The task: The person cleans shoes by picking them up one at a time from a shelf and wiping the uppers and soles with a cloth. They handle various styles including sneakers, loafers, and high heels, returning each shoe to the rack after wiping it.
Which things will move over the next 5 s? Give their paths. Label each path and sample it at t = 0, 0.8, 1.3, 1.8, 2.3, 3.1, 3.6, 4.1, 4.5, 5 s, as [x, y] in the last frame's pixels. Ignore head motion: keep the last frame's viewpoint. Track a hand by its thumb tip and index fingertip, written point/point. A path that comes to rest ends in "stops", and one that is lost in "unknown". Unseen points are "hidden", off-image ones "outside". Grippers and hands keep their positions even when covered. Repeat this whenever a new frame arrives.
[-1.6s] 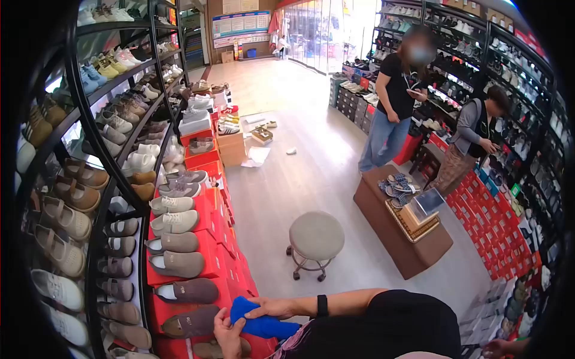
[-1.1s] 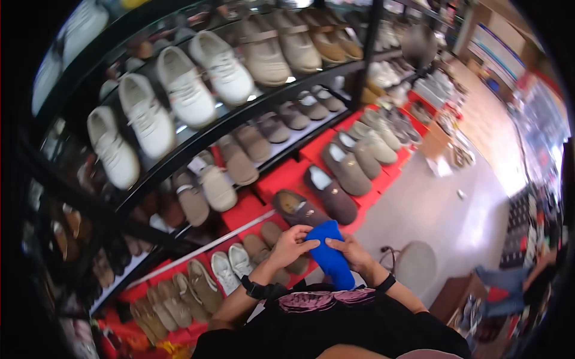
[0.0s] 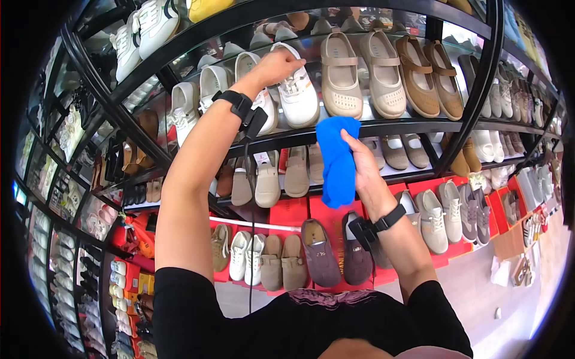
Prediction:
blue cloth: [338, 162] [345, 235] [325, 320] [384, 355] outside [350, 322] [395, 326] [320, 328] [324, 341] [346, 342]
white sneaker with orange stripe: [296, 88] [314, 183] [316, 297] [342, 338] [344, 336] [364, 300] [371, 295] [382, 268] [373, 287] [348, 305]
left hand: [303, 62]/[294, 63] [304, 191]/[302, 178] [294, 318]/[317, 308] outside outside/[350, 358] [347, 282]/[372, 303] [364, 281]/[383, 291] [358, 257]/[382, 261] [350, 280]/[373, 285] [327, 300]/[353, 306]
right hand: [344, 130]/[331, 132] [351, 194]/[333, 189] [339, 304]/[342, 293] [381, 353]/[403, 343] outside [348, 330]/[357, 322] [388, 329]/[405, 330] [324, 321]/[334, 310] [345, 326]/[336, 318] [362, 330]/[366, 322]

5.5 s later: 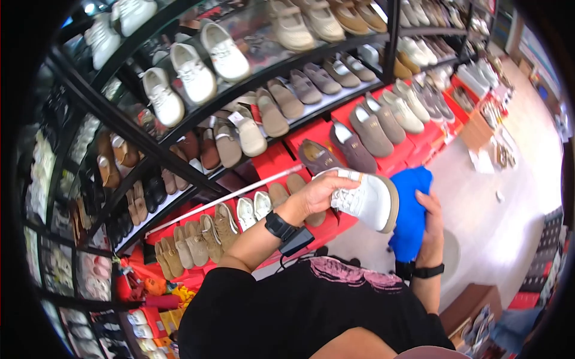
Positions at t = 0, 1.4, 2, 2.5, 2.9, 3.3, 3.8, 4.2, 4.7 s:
blue cloth: [409, 213] [281, 64] [283, 71] [263, 86] [264, 87] [307, 160] [386, 196] [422, 195] [391, 196]
white sneaker with orange stripe: [359, 197] [262, 33] [258, 39] stops
white sneaker with orange stripe: [225, 52] [225, 52] [225, 52] [229, 56] [222, 54] [276, 122] [362, 193] [375, 211] [354, 188]
left hand: [356, 184]/[367, 179] [269, 26]/[261, 20] [266, 27]/[258, 24] [237, 35]/[227, 43] [225, 44]/[219, 48] [272, 111]/[275, 106] [369, 204]/[379, 194] [380, 239]/[383, 234] [372, 210]/[376, 205]
right hand: [413, 194]/[408, 178] [280, 42]/[276, 46] [280, 50]/[282, 47] [261, 61]/[256, 64] [265, 63]/[258, 67] [304, 129]/[291, 124] [382, 192]/[380, 184] [421, 189]/[426, 173] [395, 208]/[392, 186]

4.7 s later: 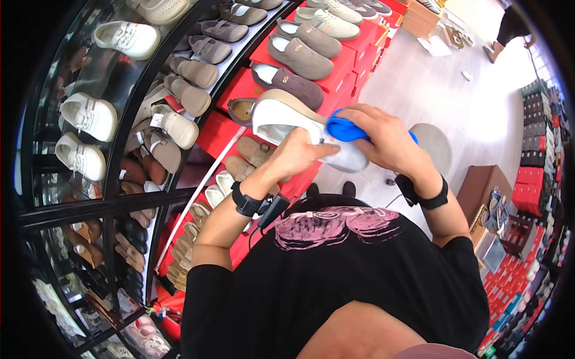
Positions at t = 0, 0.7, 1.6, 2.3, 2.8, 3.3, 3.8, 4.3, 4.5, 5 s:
blue cloth: [349, 127] [342, 115] [311, 161] [348, 171] [355, 145] [371, 132] [322, 160] [164, 111] [142, 97] [144, 89]
white sneaker with orange stripe: [304, 130] [355, 99] [281, 67] [297, 67] [307, 119] [311, 137] [216, 125] [112, 87] [100, 83] [106, 75]
left hand: [335, 150]/[337, 141] [302, 95]/[344, 96] [241, 70]/[265, 48] [261, 67]/[285, 46] [265, 109]/[299, 87] [296, 117]/[313, 110] [229, 123]/[233, 115] [115, 80]/[107, 77] [106, 73]/[99, 72] [112, 65]/[104, 65]
right hand: [361, 139]/[345, 116] [355, 127]/[344, 104] [326, 169]/[310, 151] [342, 132]/[324, 142] [345, 117]/[342, 109] [368, 114]/[359, 91] [313, 143]/[299, 109] [140, 85]/[139, 84] [123, 78]/[126, 79] [128, 70]/[129, 70]

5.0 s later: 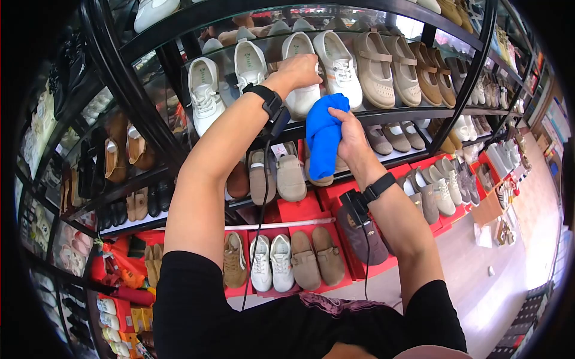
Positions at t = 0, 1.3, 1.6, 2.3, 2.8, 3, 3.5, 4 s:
blue cloth: [325, 135] [313, 178] [361, 275] [398, 337] [435, 285] [420, 313] [436, 316] [436, 306]
white sneaker with grey stripes: [251, 66] [255, 95] [346, 214] [402, 320] [398, 327] [393, 323] [406, 285] [414, 296]
left hand: [319, 81]/[311, 69] [260, 111]/[260, 83] [347, 257]/[349, 211] [386, 336]/[404, 318] [380, 343]/[401, 327] [378, 339]/[399, 321] [412, 302]/[410, 284] [422, 284]/[423, 287]
right hand: [332, 107]/[328, 105] [316, 148]/[304, 141] [359, 233]/[345, 220] [405, 315]/[399, 305] [431, 293]/[444, 273] [414, 321]/[426, 304] [424, 325]/[442, 312] [429, 314]/[445, 300]

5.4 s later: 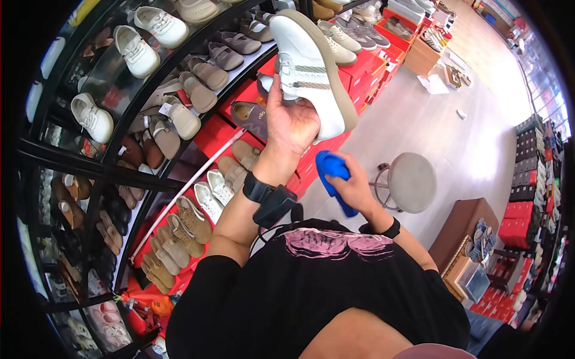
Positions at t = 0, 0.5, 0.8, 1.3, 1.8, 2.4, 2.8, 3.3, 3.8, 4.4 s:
blue cloth: [334, 178] [340, 177] [375, 154] [376, 198] [369, 194] [163, 147] [129, 108] [125, 119] [111, 142] [112, 139]
white sneaker with grey stripes: [312, 74] [321, 84] [310, 100] [352, 160] [278, 168] [122, 103] [104, 80] [113, 81] stops
left hand: [278, 76]/[299, 68] [295, 88]/[312, 77] [274, 106]/[299, 94] [327, 154]/[339, 138] [274, 174]/[271, 158] [122, 105]/[119, 94] [107, 78]/[105, 71] [116, 80]/[113, 74] [89, 101]/[84, 102] [89, 132]/[83, 117]
right hand: [333, 172]/[336, 151] [343, 144]/[331, 147] [384, 132]/[381, 120] [370, 153]/[368, 132] [372, 178]/[355, 163] [149, 125]/[149, 119] [116, 90]/[118, 94] [113, 111]/[117, 101] [100, 129]/[101, 123] [100, 121]/[102, 122]

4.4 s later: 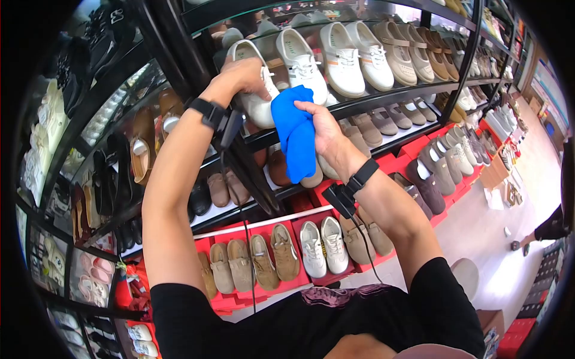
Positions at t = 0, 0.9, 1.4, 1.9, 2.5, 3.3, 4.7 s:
blue cloth: [295, 132] [425, 316] [426, 335] [411, 311] [393, 326] [380, 316] [367, 320]
white sneaker with grey stripes: [253, 85] [422, 293] [419, 325] [376, 324] [363, 295] [397, 280] [386, 265]
left hand: [264, 100]/[257, 75] [419, 321]/[440, 290] [411, 348]/[430, 329] [363, 348]/[377, 325] [365, 324]/[363, 297] [369, 292]/[377, 289] [367, 263]/[397, 262]
right hand: [296, 102]/[288, 103] [435, 293]/[431, 281] [429, 324]/[430, 312] [411, 307]/[418, 293] [389, 336]/[392, 321] [377, 320]/[379, 311] [386, 299]/[377, 292]

